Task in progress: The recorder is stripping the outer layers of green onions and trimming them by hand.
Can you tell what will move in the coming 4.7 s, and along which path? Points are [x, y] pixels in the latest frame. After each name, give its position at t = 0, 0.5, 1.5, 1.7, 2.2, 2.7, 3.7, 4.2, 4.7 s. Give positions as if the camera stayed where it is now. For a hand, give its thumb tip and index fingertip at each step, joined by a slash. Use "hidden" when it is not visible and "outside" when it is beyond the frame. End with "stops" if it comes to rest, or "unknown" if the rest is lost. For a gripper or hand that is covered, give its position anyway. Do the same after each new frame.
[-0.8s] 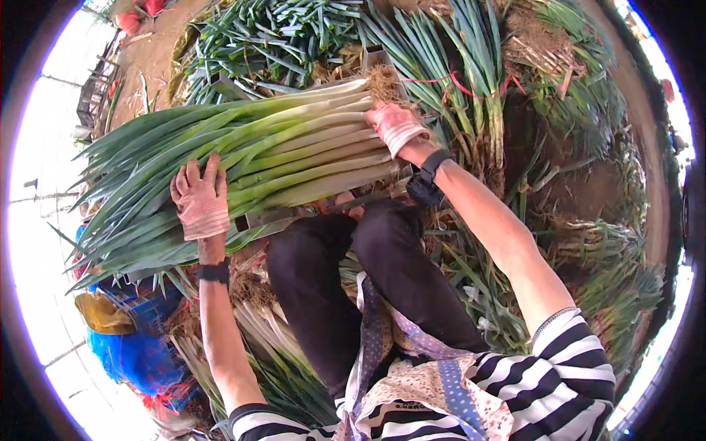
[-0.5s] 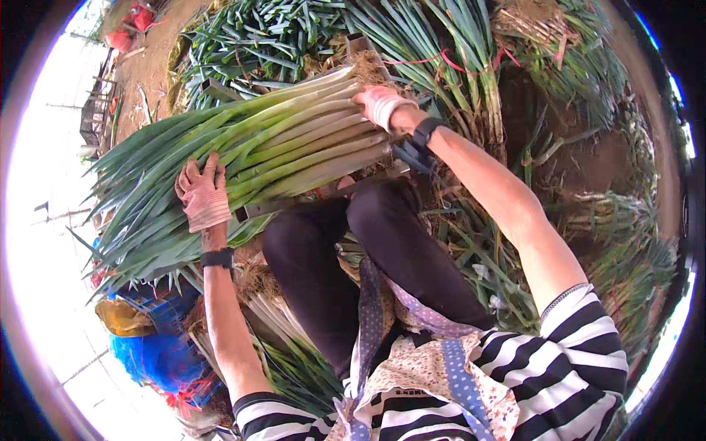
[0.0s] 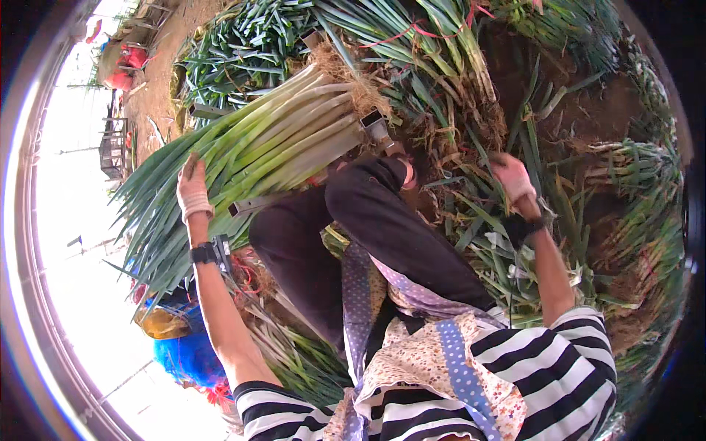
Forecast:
large green onion with white stalk: hidden [473, 94] [425, 40] [444, 52] [589, 147] [607, 101] [490, 59] [472, 72] [446, 81]
left hand: [197, 159]/[195, 153] [406, 43]/[418, 45] [395, 57]/[405, 56] [405, 61]/[417, 61] [481, 59]/[490, 64] [532, 91]/[532, 107] [446, 35]/[464, 39] [407, 32]/[452, 43] [372, 16]/[417, 37]
right hand: [492, 165]/[490, 155] [481, 168]/[481, 162] [437, 113]/[444, 109] [475, 155]/[483, 151] [639, 290]/[655, 274] [585, 199]/[603, 187] [521, 174]/[539, 150] [553, 220]/[548, 213] [561, 300]/[568, 293]

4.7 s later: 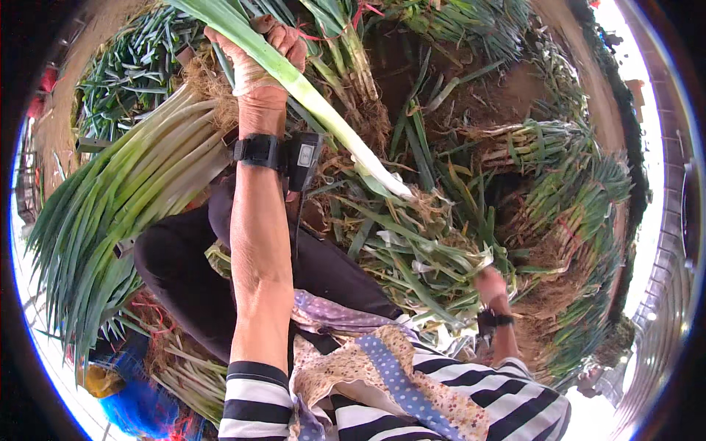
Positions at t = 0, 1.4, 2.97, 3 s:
large green onion with white stalk: [295, 83] [278, 80] [269, 89] [274, 85]
left hand: [214, 23]/[262, 39] [206, 54]/[292, 51] [205, 33]/[252, 38] [207, 33]/[255, 37]
right hand: [473, 280]/[479, 271] [347, 118]/[341, 129] [405, 248]/[411, 246] [411, 254]/[418, 253]

